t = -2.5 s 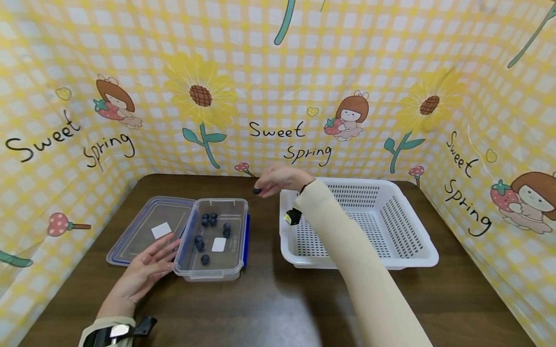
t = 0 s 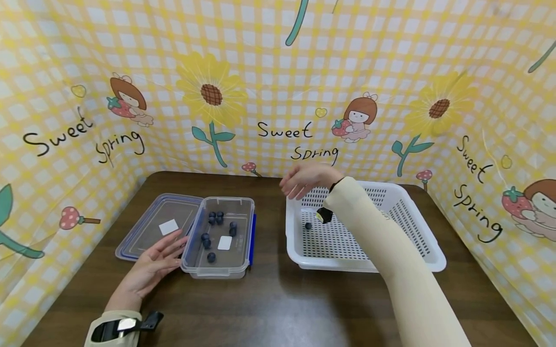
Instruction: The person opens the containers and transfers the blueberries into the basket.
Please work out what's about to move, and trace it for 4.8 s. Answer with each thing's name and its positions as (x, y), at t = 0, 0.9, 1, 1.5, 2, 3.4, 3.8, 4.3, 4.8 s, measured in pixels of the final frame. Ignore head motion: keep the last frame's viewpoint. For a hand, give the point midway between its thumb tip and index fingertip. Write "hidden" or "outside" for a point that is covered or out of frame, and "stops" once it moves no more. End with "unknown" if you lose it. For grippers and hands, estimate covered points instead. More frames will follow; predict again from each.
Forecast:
blueberry: (211, 256) (211, 256) (211, 256) (211, 256) hidden (213, 234) (215, 220) (235, 207) (272, 189)
right hand: (274, 188) (217, 233) (213, 239) (201, 249) (200, 255) (203, 231) (210, 217) (227, 203) (264, 186)

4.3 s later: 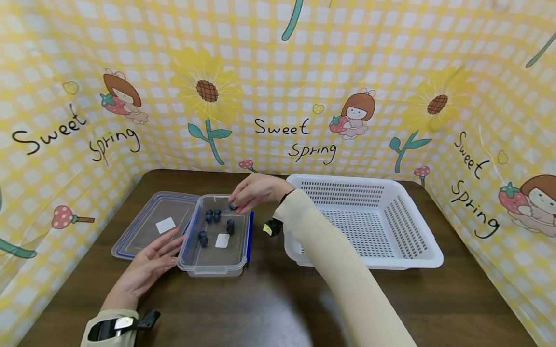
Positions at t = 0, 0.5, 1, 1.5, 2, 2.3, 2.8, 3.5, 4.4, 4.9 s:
blueberry: (232, 205) (270, 187) (303, 189) (320, 205) (301, 215) stops
right hand: (225, 202) (261, 184) (294, 186) (310, 201) (313, 207) (309, 200) (296, 176) (239, 183) (199, 232) (195, 236)

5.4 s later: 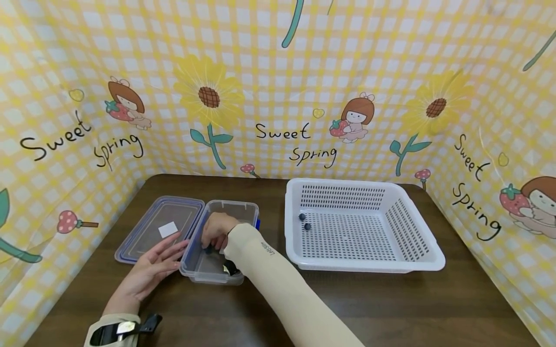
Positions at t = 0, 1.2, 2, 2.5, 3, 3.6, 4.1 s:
blueberry: (208, 249) hidden (210, 230) (227, 207) (261, 199) (301, 201) (319, 216)
right hand: (197, 242) (201, 243) (201, 224) (221, 204) (253, 195) (292, 198) (309, 213)

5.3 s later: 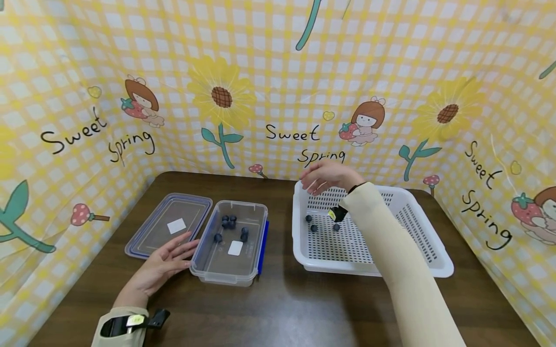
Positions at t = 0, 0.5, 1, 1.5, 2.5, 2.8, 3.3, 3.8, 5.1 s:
blueberry: (244, 237) (244, 237) (244, 237) (244, 237) hidden hidden (239, 234) (240, 220) (314, 199)
right hand: (292, 181) (254, 187) (234, 208) (227, 228) (233, 237) (232, 236) (228, 231) (231, 217) (303, 197)

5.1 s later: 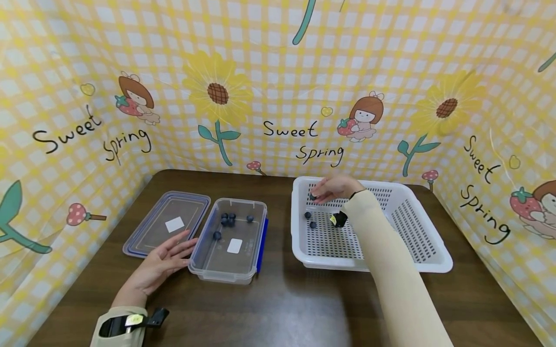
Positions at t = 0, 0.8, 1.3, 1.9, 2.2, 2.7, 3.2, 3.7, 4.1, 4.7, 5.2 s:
blueberry: (313, 197) (330, 230) stops
right hand: (302, 194) (311, 209) (307, 204) (290, 179) (268, 182) (231, 205) (212, 226) (207, 234) (208, 235) (209, 236) (212, 228)

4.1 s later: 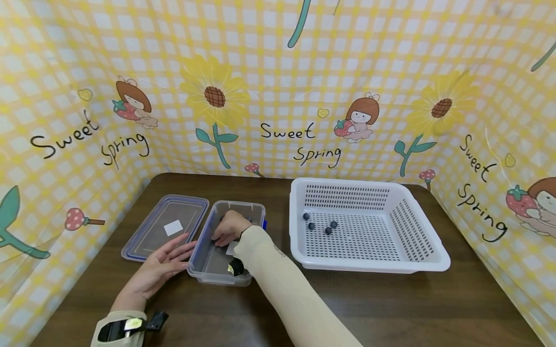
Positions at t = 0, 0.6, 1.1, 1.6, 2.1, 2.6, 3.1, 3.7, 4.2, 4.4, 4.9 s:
blueberry: (215, 241) (216, 241) (218, 231) (224, 217) (241, 203) (269, 194) (310, 196) (307, 222) (307, 222) (307, 222) hidden
right hand: (206, 238) (207, 238) (210, 230) (215, 214) (231, 200) (260, 190) (299, 194) (313, 211) (307, 204) (299, 194) (256, 185)

